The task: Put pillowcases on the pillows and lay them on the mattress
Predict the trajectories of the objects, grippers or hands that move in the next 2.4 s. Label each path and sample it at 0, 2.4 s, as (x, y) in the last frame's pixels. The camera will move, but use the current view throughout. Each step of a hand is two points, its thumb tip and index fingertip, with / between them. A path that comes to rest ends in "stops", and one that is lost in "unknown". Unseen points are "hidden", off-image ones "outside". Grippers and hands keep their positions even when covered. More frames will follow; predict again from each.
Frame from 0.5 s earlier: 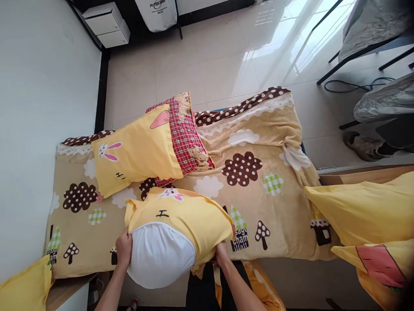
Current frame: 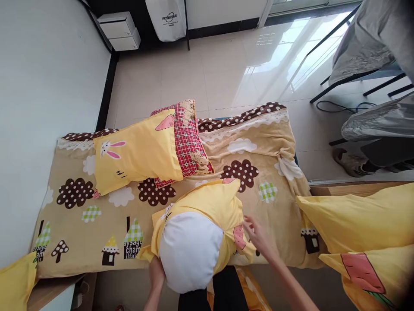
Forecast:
yellow rabbit-print pillowcase: (204, 212) (188, 229)
white pillow: (191, 246) (189, 260)
left hand: (159, 258)/(162, 262) (111, 280)/(127, 257)
right hand: (245, 223)/(243, 217) (289, 259)/(271, 253)

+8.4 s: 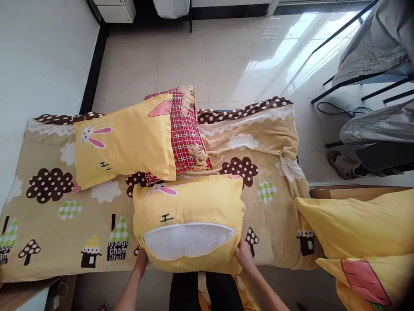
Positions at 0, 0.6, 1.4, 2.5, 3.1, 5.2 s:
yellow rabbit-print pillowcase: (189, 216) (192, 219) (188, 234) (190, 233) (184, 219) (193, 205)
white pillow: (189, 238) (190, 241) (185, 247) (181, 255) (177, 236) (179, 205)
right hand: (235, 243)/(233, 245) (228, 255)/(222, 248) (229, 248)/(232, 258) (235, 238)/(231, 244) (226, 230)/(224, 240) (229, 186)/(219, 181)

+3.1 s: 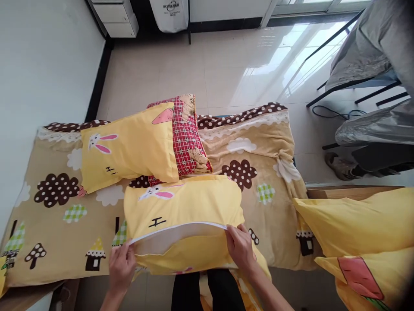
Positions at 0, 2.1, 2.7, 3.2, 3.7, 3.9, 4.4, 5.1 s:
yellow rabbit-print pillowcase: (186, 220) (195, 208) (190, 206) (192, 210) (193, 213) (192, 215) (194, 215) (194, 223)
white pillow: (180, 237) (182, 207) (182, 215) (187, 222) (192, 229) (192, 231) (195, 237) (197, 249)
right hand: (226, 231)/(225, 240) (229, 189)/(219, 185) (241, 191)/(233, 185) (234, 205)/(231, 200) (233, 184)/(231, 185) (229, 188)/(230, 184) (240, 187)/(238, 188) (249, 195)/(245, 195)

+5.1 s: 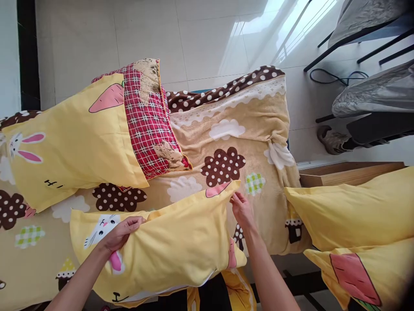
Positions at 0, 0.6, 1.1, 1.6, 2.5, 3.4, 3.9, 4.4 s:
yellow rabbit-print pillowcase: (162, 248) (156, 252) (156, 261) (159, 268) (148, 284) (153, 240) (153, 210) (142, 227)
white pillow: (162, 289) (156, 299) outside hidden hidden (159, 288) (147, 235) (142, 255)
left hand: (141, 224)/(136, 231) (139, 226)/(133, 234) (130, 243)/(116, 253) (152, 224)/(153, 216) (135, 255)/(124, 265) (117, 223)/(118, 223) (76, 234)/(65, 234) (66, 254)/(72, 263)
right hand: (233, 194)/(230, 192) (207, 208)/(205, 213) (220, 213)/(214, 215) (234, 248)/(226, 253) (220, 227)/(219, 221) (231, 198)/(229, 197) (224, 204)/(216, 203) (233, 218)/(230, 217)

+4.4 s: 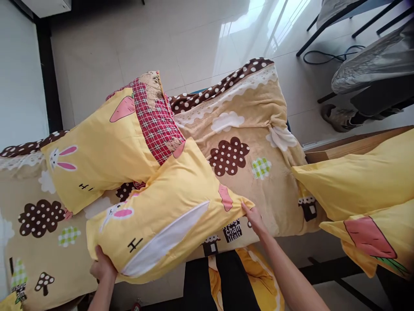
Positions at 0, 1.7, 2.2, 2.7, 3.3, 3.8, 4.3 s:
yellow rabbit-print pillowcase: (162, 216) (166, 213) (167, 210) (168, 208) (173, 209) (176, 210) (178, 211)
white pillow: (165, 239) (175, 242) (172, 240) (168, 237) (173, 229) (187, 228) (204, 227)
right hand: (243, 199)/(241, 201) (230, 225)/(229, 233) (218, 241)/(215, 248) unknown

